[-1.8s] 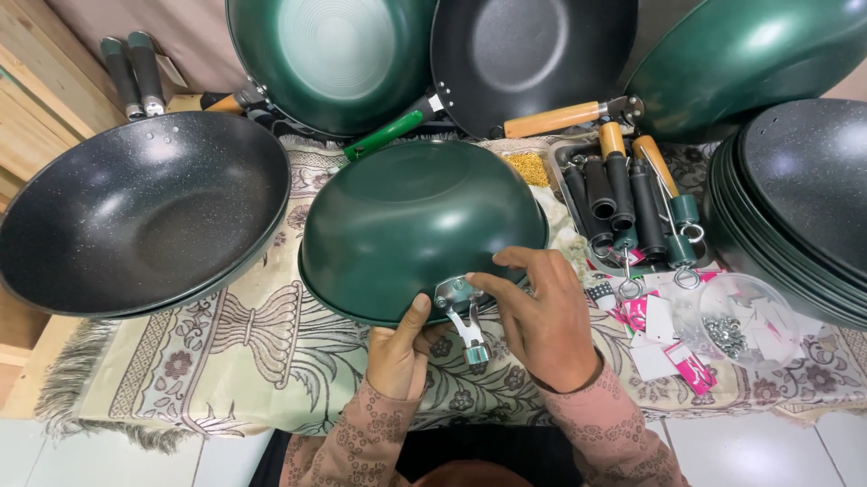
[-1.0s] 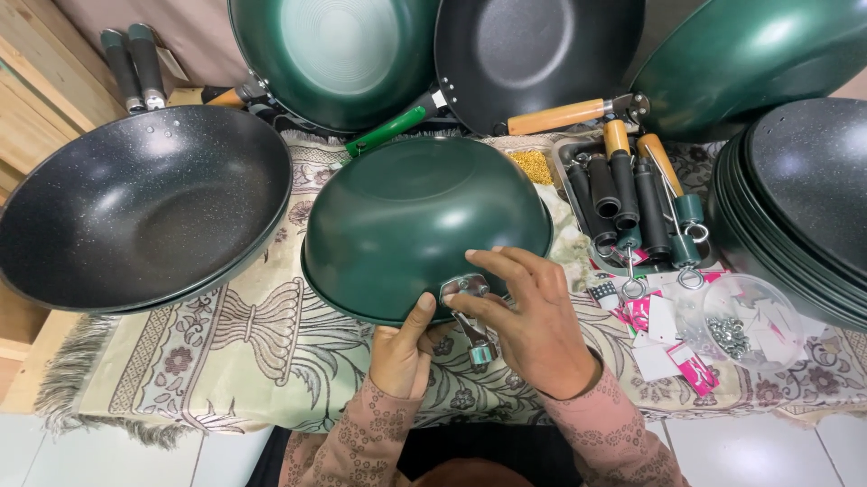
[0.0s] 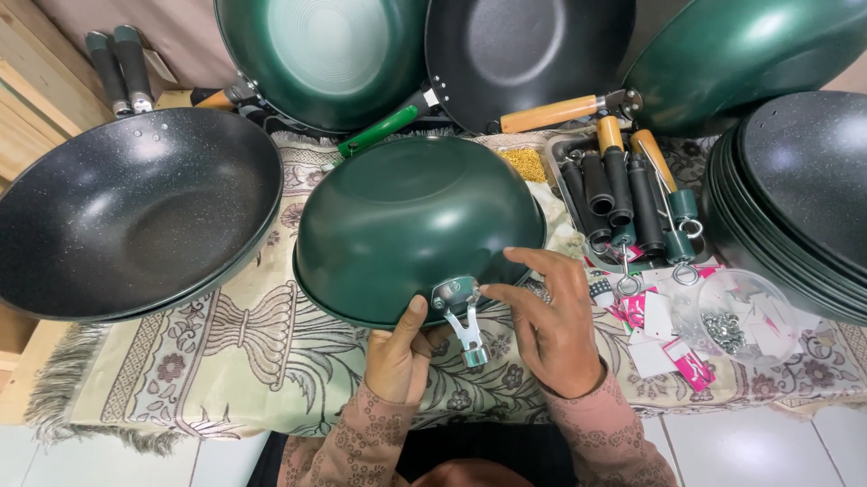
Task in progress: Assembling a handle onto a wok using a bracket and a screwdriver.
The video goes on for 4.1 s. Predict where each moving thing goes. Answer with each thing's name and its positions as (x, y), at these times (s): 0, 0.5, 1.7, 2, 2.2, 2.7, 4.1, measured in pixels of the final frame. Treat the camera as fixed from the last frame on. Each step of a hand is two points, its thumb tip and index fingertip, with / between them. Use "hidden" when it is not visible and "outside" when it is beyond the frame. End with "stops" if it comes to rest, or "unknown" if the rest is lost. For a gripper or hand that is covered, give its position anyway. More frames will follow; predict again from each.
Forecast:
right hand: (515, 307)/(486, 292) (513, 300)/(489, 287) (476, 302)/(483, 288) (472, 306)/(470, 281) (472, 305)/(453, 287) (457, 312)/(437, 301) (513, 288)/(505, 282)

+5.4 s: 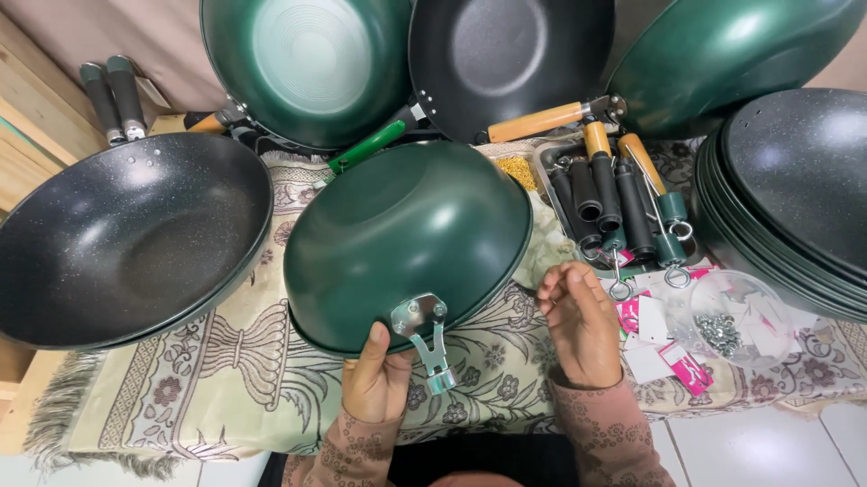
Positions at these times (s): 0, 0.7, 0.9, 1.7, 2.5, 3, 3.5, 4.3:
green wok with black speckled interior and metal bracket: (408, 246) (498, 295) (488, 291) (397, 302) (414, 322) (409, 327) (406, 293) (396, 246)
left hand: (378, 333)/(380, 307) (315, 404)/(345, 372) (304, 410)/(323, 383) (322, 458)/(303, 426) (271, 420)/(357, 447) (361, 471)/(395, 432) (453, 416)/(490, 407) (481, 339)/(511, 340)
right hand: (574, 274)/(561, 271) (521, 269)/(519, 244) (519, 271)/(517, 251) (533, 258)/(538, 219) (525, 251)/(528, 212) (550, 337)/(569, 280) (538, 342)/(557, 282) (495, 388)/(504, 349)

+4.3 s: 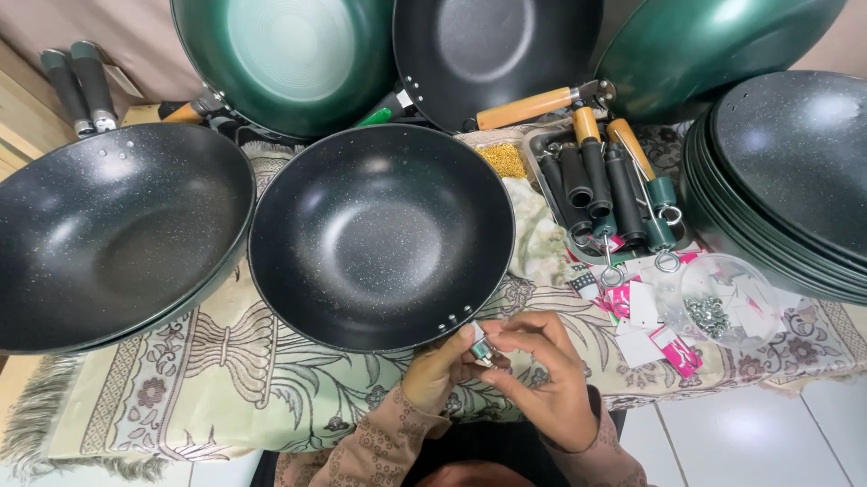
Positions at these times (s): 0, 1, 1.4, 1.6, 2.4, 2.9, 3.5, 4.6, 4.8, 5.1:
black cylindrical handle grip: (574, 176) (574, 176) (574, 176) (574, 176) (599, 172) (606, 176) (607, 243) (572, 369) (574, 366) (582, 355)
left hand: (468, 329)/(498, 329) (456, 330)/(475, 331) (480, 342)/(480, 317) (479, 341)/(479, 317) (480, 346)/(483, 311) (480, 347)/(480, 311) (480, 342)/(484, 313) (476, 331)/(488, 308) stops
right hand: (482, 377)/(490, 338) (486, 352)/(485, 331) (485, 349)/(487, 322) (513, 315)/(520, 277) (605, 197)/(625, 168) (610, 204)/(632, 174) (653, 273)/(619, 259) (569, 395)/(587, 368) (569, 391)/(591, 367) (598, 380)/(595, 350)

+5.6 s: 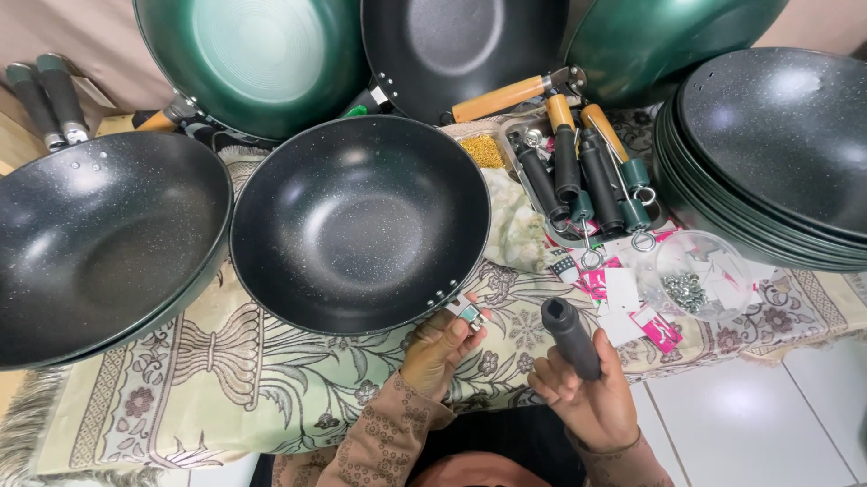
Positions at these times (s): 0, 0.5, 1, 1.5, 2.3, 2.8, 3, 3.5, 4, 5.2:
black cylindrical handle grip: (572, 338) (571, 332) (571, 332) (563, 349) (548, 365) (537, 371) (534, 370) (532, 368) (530, 366) (527, 355)
left hand: (462, 326)/(469, 314) (464, 325)/(471, 302) (463, 325)/(470, 310) (463, 326)/(471, 302) (464, 323)/(473, 299) (463, 324)/(472, 301) (464, 325)/(474, 300) (461, 325)/(471, 299) (410, 293)/(468, 303) (432, 297)/(472, 284)
right hand: (605, 329)/(556, 335) (604, 326)/(554, 311) (590, 362)/(563, 324) (572, 373)/(578, 338) (554, 392)/(567, 358) (535, 406)/(553, 363) (529, 408)/(549, 363) (526, 401)/(545, 361) (527, 400)/(542, 360) (520, 383)/(533, 344)

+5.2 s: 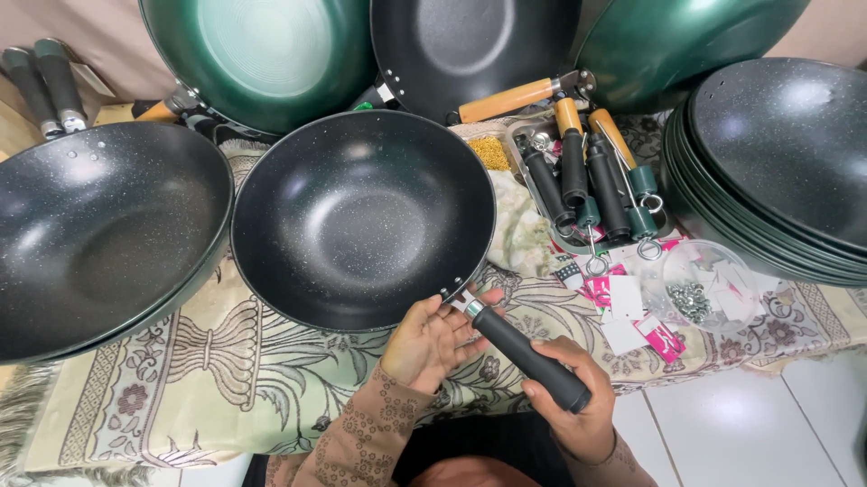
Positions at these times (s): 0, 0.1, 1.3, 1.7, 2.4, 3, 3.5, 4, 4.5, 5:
green wok with black speckled interior and metal bracket: (363, 222) (366, 219) (371, 209) stops
black cylindrical handle grip: (531, 358) (531, 355) (529, 345) stops
left hand: (436, 297)/(476, 285) (436, 295)/(476, 284) (482, 322)/(488, 285) (483, 321)/(488, 284) (487, 324)/(500, 298) (481, 320)/(496, 296) (464, 305)/(488, 286) (490, 329)/(506, 308) (485, 329)/(501, 307) (490, 341)/(501, 318)
right hand: (522, 386)/(537, 347) (523, 384)/(537, 344) (557, 405)/(567, 363) (556, 400)/(567, 361) (556, 400)/(570, 359) (549, 399)/(572, 364) (551, 396)/(571, 365) (571, 407)/(570, 366) (590, 272)/(609, 244) (611, 260)/(611, 236)

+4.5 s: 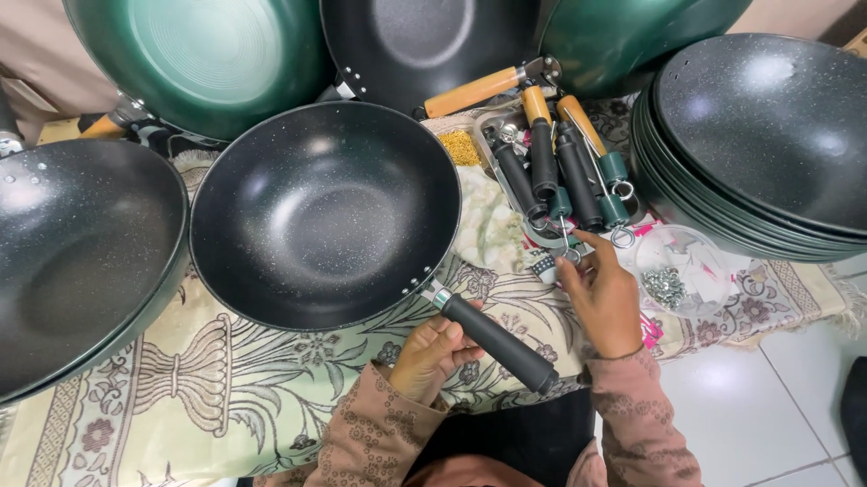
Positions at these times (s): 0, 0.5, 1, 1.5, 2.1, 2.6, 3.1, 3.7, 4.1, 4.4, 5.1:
long eye bolt with green end cap: (559, 204) (563, 202) (546, 182) (552, 189) (549, 192) (541, 175) (632, 253) (563, 358) (548, 343) (555, 342) (576, 342)
left hand: (460, 330)/(476, 307) (466, 343)/(477, 317) (469, 349)/(475, 325) (467, 350)/(473, 323) (468, 355)/(471, 327) (459, 377)/(467, 341) (469, 377)/(475, 321) (524, 346)/(539, 332) (501, 325)/(515, 314) (506, 329)/(504, 304) (435, 292)/(441, 272)
right hand: (561, 264)/(578, 235) (581, 251)/(579, 227) (567, 232)/(562, 214) (554, 250)/(551, 225) (546, 254)/(545, 231) (598, 241)/(584, 235) (663, 288)/(650, 287) (601, 385)/(582, 328) (544, 368)/(558, 310) (546, 368)/(562, 320) (568, 364)/(586, 323)

